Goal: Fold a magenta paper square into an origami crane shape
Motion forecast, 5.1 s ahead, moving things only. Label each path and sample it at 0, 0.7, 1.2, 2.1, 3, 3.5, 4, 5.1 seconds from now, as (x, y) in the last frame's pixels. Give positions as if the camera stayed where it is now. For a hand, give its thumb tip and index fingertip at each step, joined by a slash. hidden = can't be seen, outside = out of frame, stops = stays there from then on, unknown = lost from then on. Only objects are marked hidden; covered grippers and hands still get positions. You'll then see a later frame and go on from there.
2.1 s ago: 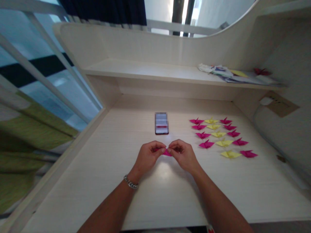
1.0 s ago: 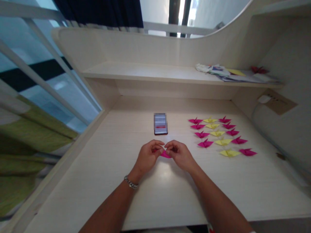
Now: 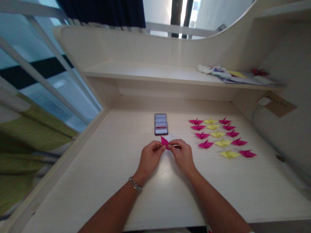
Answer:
magenta origami paper: (165, 142) (166, 142) (163, 140) (166, 147) (166, 149) (166, 153) (167, 155) (167, 150)
left hand: (166, 147)/(165, 147) (166, 147)/(167, 145) (164, 145)/(165, 144) (165, 145)/(167, 148) (166, 147)/(167, 145) (168, 149)/(168, 152) (169, 151)/(169, 152) (170, 152)/(171, 152)
right hand: (169, 145)/(169, 145) (168, 148)/(165, 146) (168, 152)/(161, 146) (167, 147)/(168, 146) (167, 148)/(167, 143) (168, 147)/(168, 147) (168, 148)/(168, 147) (169, 147)/(170, 143)

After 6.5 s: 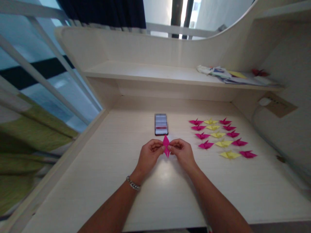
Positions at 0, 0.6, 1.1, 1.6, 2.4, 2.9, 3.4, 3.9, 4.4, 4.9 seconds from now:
magenta origami paper: (167, 146) (167, 148) (167, 151) (167, 152) (168, 153) (168, 151) (166, 143) (167, 148) (166, 154) (166, 154)
left hand: (166, 148)/(164, 145) (167, 149)/(165, 146) (166, 153)/(167, 150) (166, 152)/(167, 150) (167, 153)/(167, 150) (168, 152)/(163, 148) (166, 148)/(164, 144) (166, 150)/(166, 148) stops
right hand: (168, 148)/(170, 145) (168, 149)/(168, 147) (170, 150)/(168, 148) (169, 152)/(169, 149) (169, 152)/(169, 149) (168, 150)/(171, 145) (166, 148)/(163, 145) (168, 149)/(165, 149) (169, 152)/(168, 149) (168, 151)/(169, 148)

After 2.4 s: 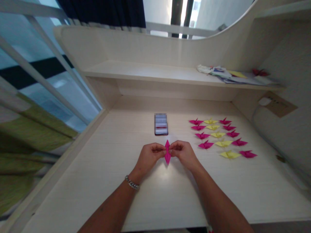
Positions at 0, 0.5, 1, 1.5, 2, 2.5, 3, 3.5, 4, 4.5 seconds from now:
magenta origami paper: (168, 153) (168, 151) (166, 143) (166, 148) (165, 154) (166, 154) (165, 155) (165, 155) (164, 153) (167, 151)
left hand: (167, 153)/(167, 150) (168, 152)/(163, 148) (166, 148)/(164, 144) (166, 150)/(166, 148) (164, 150)/(164, 149) (166, 151)/(166, 149) (165, 150)/(166, 150) (165, 150)/(165, 149) (165, 149)/(165, 143) (166, 150)/(168, 152)
right hand: (169, 152)/(169, 149) (168, 150)/(171, 145) (166, 148)/(163, 145) (167, 149)/(165, 149) (169, 152)/(168, 149) (168, 151)/(169, 148) (168, 152)/(169, 149) (167, 153)/(169, 150) (167, 150)/(168, 147) (167, 147)/(167, 150)

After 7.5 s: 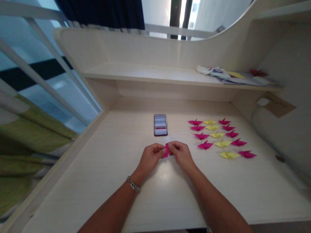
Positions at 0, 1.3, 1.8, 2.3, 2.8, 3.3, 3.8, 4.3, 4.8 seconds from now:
right hand: (168, 146)/(167, 147) (168, 149)/(166, 147) (169, 152)/(168, 151) (169, 151)/(167, 150) (170, 150)/(167, 150) (169, 149)/(166, 148) (169, 149)/(165, 149) (170, 148)/(166, 149) (171, 146)/(167, 146)

